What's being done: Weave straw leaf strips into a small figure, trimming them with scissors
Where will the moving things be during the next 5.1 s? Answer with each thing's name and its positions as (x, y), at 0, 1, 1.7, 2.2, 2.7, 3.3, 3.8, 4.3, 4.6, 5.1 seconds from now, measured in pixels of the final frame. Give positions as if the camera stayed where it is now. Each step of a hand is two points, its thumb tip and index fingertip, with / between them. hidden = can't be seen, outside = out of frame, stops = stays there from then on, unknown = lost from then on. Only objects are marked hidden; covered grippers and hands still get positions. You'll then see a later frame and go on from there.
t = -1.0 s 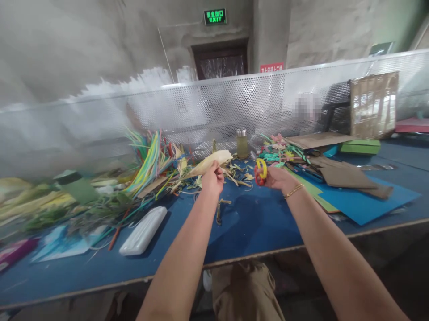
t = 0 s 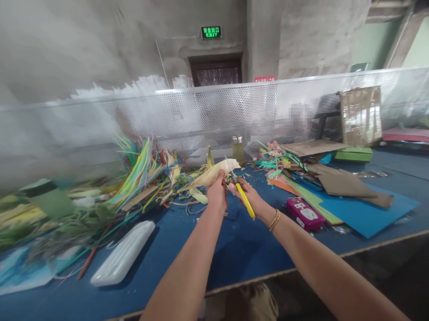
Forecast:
pale dried corn husk: (216, 172) (217, 172) (234, 179) (239, 179) (237, 174) (211, 170) (207, 172) (216, 174) (240, 178) (241, 179)
scissors with yellow and red handles: (239, 190) (243, 188) (256, 179) (262, 180) (256, 181) (258, 181) (234, 198) (245, 188) (265, 179) (257, 182)
left hand: (224, 169)/(222, 178) (229, 171)/(224, 179) (241, 188)/(236, 186) (232, 187)/(229, 181) (238, 182)/(233, 182) (212, 172)/(212, 178) (206, 170)/(211, 174) (218, 173)/(218, 174) (233, 177)/(226, 175) (234, 180)/(236, 171)
right hand: (228, 189)/(230, 186) (232, 185)/(237, 188) (244, 181)/(251, 173) (249, 177)/(258, 172) (245, 182)/(251, 173) (245, 177)/(250, 175) (225, 200)/(230, 192) (232, 186)/(239, 181) (250, 176)/(259, 173) (242, 179)/(249, 172)

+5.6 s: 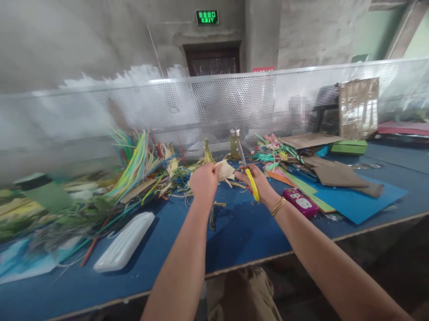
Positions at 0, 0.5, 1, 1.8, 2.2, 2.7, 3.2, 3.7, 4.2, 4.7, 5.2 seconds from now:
pale dried corn husk: (224, 170) (217, 167) (220, 167) (221, 169) (220, 170) (227, 171) (227, 166) (222, 175) (222, 184) (222, 189) (224, 184)
scissors with yellow and red handles: (249, 175) (241, 187) (244, 185) (244, 184) (244, 185) (253, 185) (267, 188) stops
left hand: (220, 166)/(215, 173) (213, 164)/(209, 170) (218, 163)/(213, 174) (222, 165)/(214, 177) (222, 166)/(213, 177) (224, 168)/(224, 172) (223, 167)/(224, 169) (213, 164)/(215, 171) (222, 168)/(221, 172) (224, 169)/(222, 178) (223, 166)/(225, 171)
right hand: (236, 176)/(241, 170) (230, 192)/(234, 186) (234, 188)/(237, 188) (235, 189)/(238, 188) (235, 187)/(239, 190) (253, 185)/(258, 179) (227, 169)/(231, 173) (233, 163)/(234, 171) (226, 169)/(226, 168) (224, 175)/(232, 181) (226, 169)/(230, 176)

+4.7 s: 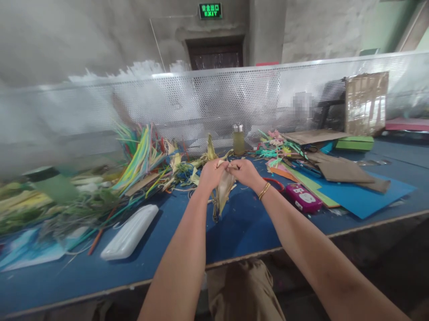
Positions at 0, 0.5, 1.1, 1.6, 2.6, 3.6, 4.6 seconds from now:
pale dried corn husk: (225, 183) (227, 178) (239, 157) (234, 164) (228, 176) stops
narrow strip of corn husk: hidden hidden (196, 163) (163, 181) (183, 187) stops
left hand: (228, 163)/(225, 172) (226, 159)/(228, 165) (196, 157)/(200, 159) (187, 157)/(183, 154) (226, 160)/(223, 168) (220, 154)/(225, 162) (227, 164)/(226, 168)
right hand: (228, 169)/(235, 175) (229, 162)/(233, 170) (244, 147)/(246, 150) (236, 161)/(240, 161) (230, 162)/(231, 166) (231, 163)/(230, 164) (226, 167)/(227, 164)

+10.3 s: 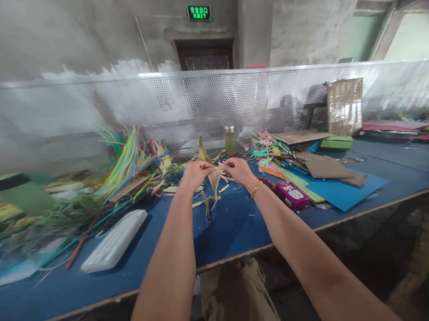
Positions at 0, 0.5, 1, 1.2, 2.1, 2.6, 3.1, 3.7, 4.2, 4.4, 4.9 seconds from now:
pale dried corn husk: (214, 178) (214, 180) (214, 178) (216, 180) (198, 155) (199, 152) (199, 150) (204, 146) (212, 149) stops
scissors with yellow and red handles: (264, 181) (264, 181) (264, 181) (264, 181) (264, 181) (250, 184) (237, 175) (221, 177) (225, 173) stops
left hand: (216, 170)/(214, 169) (215, 170)/(213, 171) (215, 170)/(213, 170) (217, 171)/(215, 171) (194, 161)/(192, 163) (197, 162)/(195, 161) (197, 159)/(194, 160) (202, 155)/(198, 158) (208, 156)/(204, 160) stops
right hand: (222, 167)/(223, 170) (219, 174)/(218, 168) (222, 166)/(222, 166) (217, 172)/(217, 171) (255, 179)/(253, 175) (251, 184)/(251, 176) (234, 175)/(232, 177) (216, 182)/(217, 175) (217, 180)/(221, 180) (217, 180)/(224, 182) (218, 180)/(226, 183)

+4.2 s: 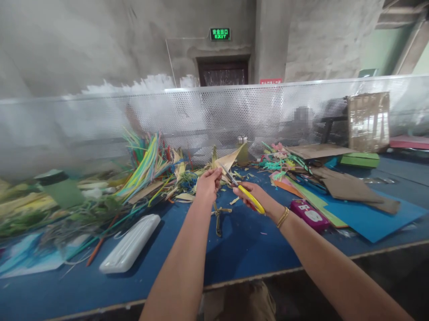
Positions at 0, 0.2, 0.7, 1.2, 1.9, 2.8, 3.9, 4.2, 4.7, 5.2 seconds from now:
pale dried corn husk: (227, 161) (228, 161) (228, 161) (228, 161) (231, 162) (225, 167) (226, 169) (232, 174) (241, 188) (243, 189)
scissors with yellow and red handles: (243, 191) (244, 191) (244, 191) (245, 192) (245, 192) (245, 191) (246, 191) (259, 184) (260, 185) (262, 184)
left hand: (224, 167)/(219, 171) (224, 168)/(220, 171) (224, 167)/(220, 171) (223, 168)/(220, 171) (226, 170)/(223, 172) (225, 171)/(225, 171) (228, 172)/(227, 173) (233, 174)/(230, 175) (246, 192)/(242, 189) (248, 195)/(245, 192)
right hand: (232, 193)/(234, 193) (232, 193)/(238, 195) (232, 193)/(240, 197) (233, 194)/(240, 197) (233, 193)/(234, 191) (235, 193)/(234, 189) (235, 192)/(236, 191) (252, 172)/(250, 179) (243, 185)/(250, 177) (245, 181)/(253, 176)

